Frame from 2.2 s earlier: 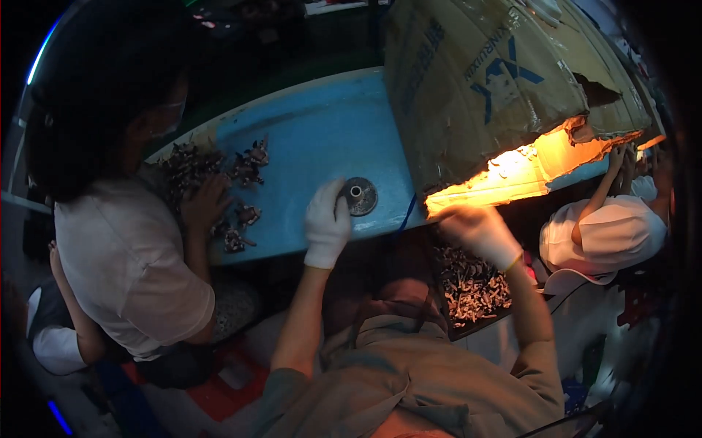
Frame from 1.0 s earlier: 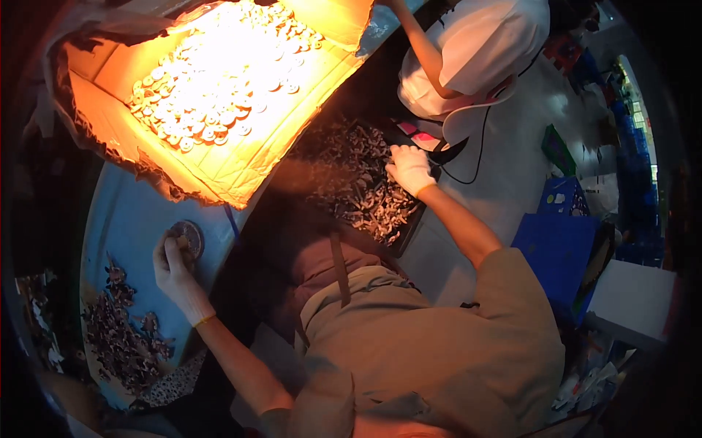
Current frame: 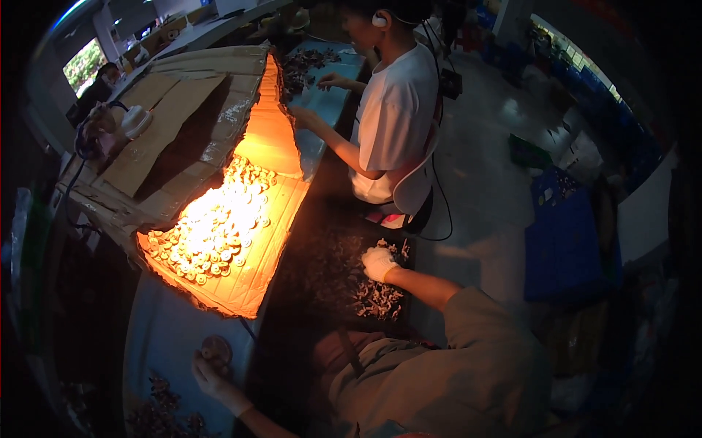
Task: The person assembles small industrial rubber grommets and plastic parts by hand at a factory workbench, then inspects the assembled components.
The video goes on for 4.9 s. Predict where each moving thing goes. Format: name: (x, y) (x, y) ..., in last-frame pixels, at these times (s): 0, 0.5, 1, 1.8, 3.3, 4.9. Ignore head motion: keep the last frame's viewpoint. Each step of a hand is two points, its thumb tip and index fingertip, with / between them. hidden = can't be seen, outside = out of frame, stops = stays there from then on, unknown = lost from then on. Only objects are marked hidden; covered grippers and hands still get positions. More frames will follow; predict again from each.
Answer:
small brown plastic figure: hidden (370, 265) (237, 332) (195, 340) (227, 365) hidden
left hand: (197, 360)/(197, 351) (201, 358)/(200, 350) (226, 345)/(210, 338) (194, 357)/(189, 342) (232, 373)/(211, 369) (221, 347)/(205, 341)
right hand: (368, 268)/(369, 260) (362, 257)/(365, 263) (232, 345)/(225, 328) (216, 348)/(209, 342) (204, 354)/(213, 361) (261, 339)/(252, 337)

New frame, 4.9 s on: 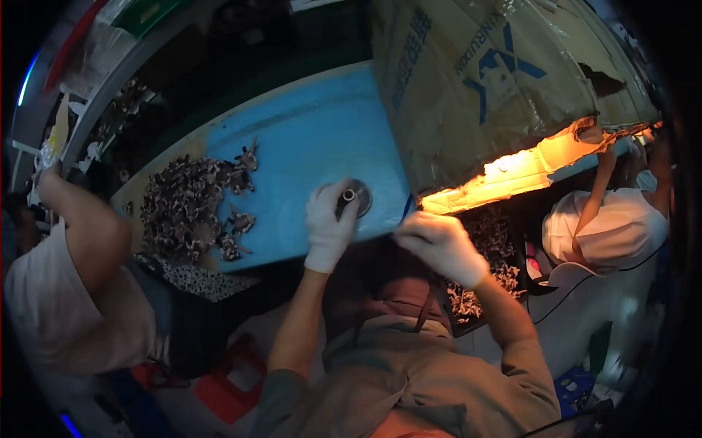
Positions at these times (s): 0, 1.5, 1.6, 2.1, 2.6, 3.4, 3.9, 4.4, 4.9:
small brown plastic figure: hidden (502, 273) (480, 267) (379, 252) (354, 188) (353, 194) (352, 198) (324, 211) hidden
left hand: (354, 201)/(347, 181) (317, 200)/(308, 179) (312, 223)/(302, 202) (372, 262)/(377, 250) (359, 205)/(352, 189) (343, 173)/(354, 168) (316, 191)/(332, 184) (316, 223)/(309, 203) (311, 208)/(299, 193)
right hand: (404, 238)/(401, 229) (505, 271)/(498, 270) (489, 264)/(478, 268) (373, 268)/(380, 237) (347, 187)/(368, 177) (368, 200)/(369, 190) (356, 200)/(352, 178) (352, 228)/(352, 226) (483, 136)/(485, 125)

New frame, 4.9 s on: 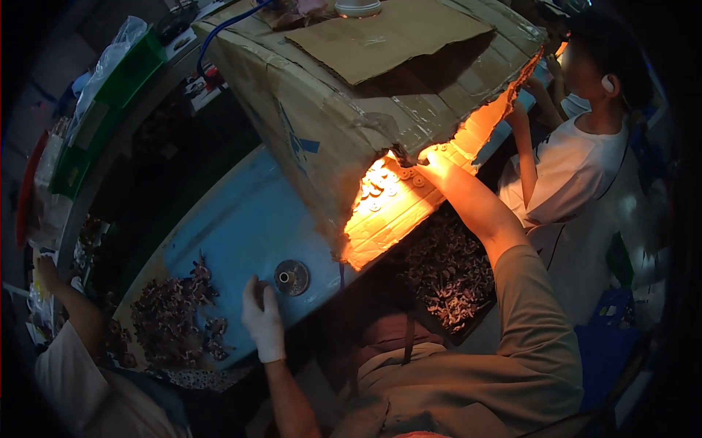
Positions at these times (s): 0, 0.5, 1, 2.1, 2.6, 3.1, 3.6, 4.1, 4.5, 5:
small brown plastic figure: hidden hidden hidden (443, 271) (353, 299) (344, 232) (317, 247) (310, 251) (305, 255) (212, 271)
left hand: (268, 288)/(255, 278) (296, 279)/(286, 264) (305, 281)/(291, 260) (290, 300)/(270, 283) (337, 325)/(336, 310) (299, 273)/(282, 262) (304, 271)/(295, 258) (281, 252)/(289, 238) (269, 282)/(295, 275) (220, 294)/(204, 286)
right hand: (398, 157)/(398, 145) (394, 193)/(401, 202) (305, 271)/(303, 258) (448, 265)/(442, 276) (342, 325)/(339, 307) (313, 259)/(318, 241) (296, 271)/(304, 256) (309, 266)/(311, 252) (278, 293)/(275, 266) (300, 233)/(290, 262)

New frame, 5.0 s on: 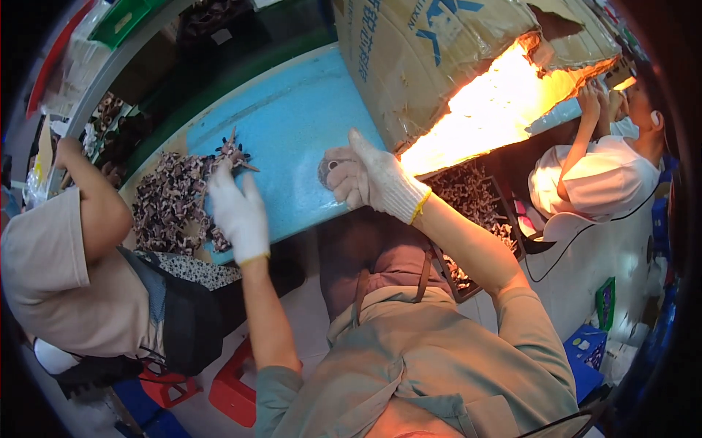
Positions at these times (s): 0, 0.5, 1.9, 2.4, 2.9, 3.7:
left hand: (243, 175)/(227, 165) (344, 230)/(345, 246) (312, 172)/(307, 156) (319, 175)/(323, 162) (322, 155)/(322, 156) (314, 160)/(304, 154)
right hand: (354, 127)/(329, 159) (382, 170)/(363, 178) (439, 162)/(437, 162) (337, 178)/(335, 171) (395, 231)/(391, 221) (488, 231)/(490, 215)

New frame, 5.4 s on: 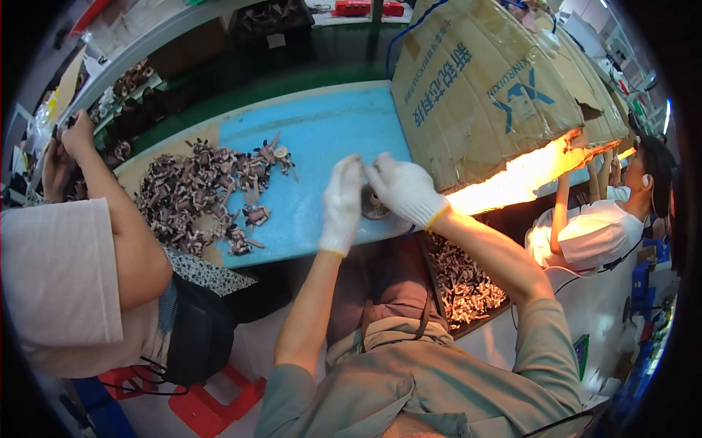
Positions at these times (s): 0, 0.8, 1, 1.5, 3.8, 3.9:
small brown plastic figure: hidden hidden hidden hidden (395, 206) (406, 191)
left hand: (353, 165)/(356, 159) (321, 198)/(306, 183) (332, 192)/(323, 181) (337, 199)/(329, 184) (384, 235)/(378, 219) (379, 228)/(369, 212)
right hand: (379, 187)/(381, 176) (481, 148)/(480, 143) (483, 138)/(484, 134) (492, 164)/(491, 169) (388, 226)/(396, 211) (389, 208)/(396, 198)

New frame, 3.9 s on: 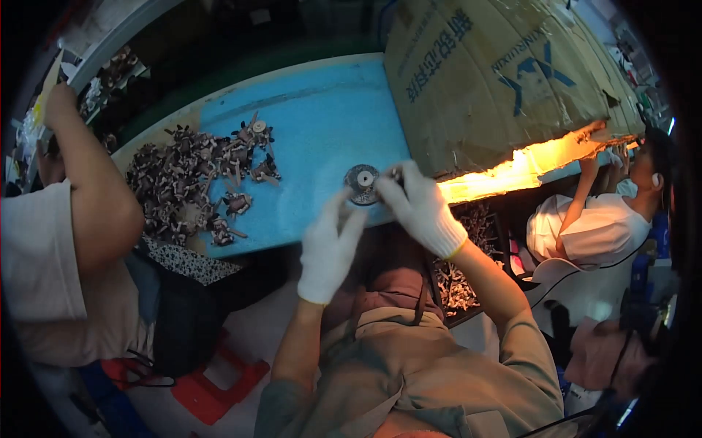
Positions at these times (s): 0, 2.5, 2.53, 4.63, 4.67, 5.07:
small brown plastic figure: hidden hidden hidden (459, 255) (446, 254) (377, 215)
left hand: (365, 217)/(355, 199) (345, 199)/(335, 179) (352, 200)/(342, 178) (369, 239)/(364, 222) (381, 247)/(375, 228) (368, 231)/(366, 208)
right hand: (374, 197)/(384, 184) (473, 192)/(472, 185) (456, 213)/(453, 210) (458, 251)/(466, 244) (448, 250)/(456, 242) (377, 225)/(378, 203)

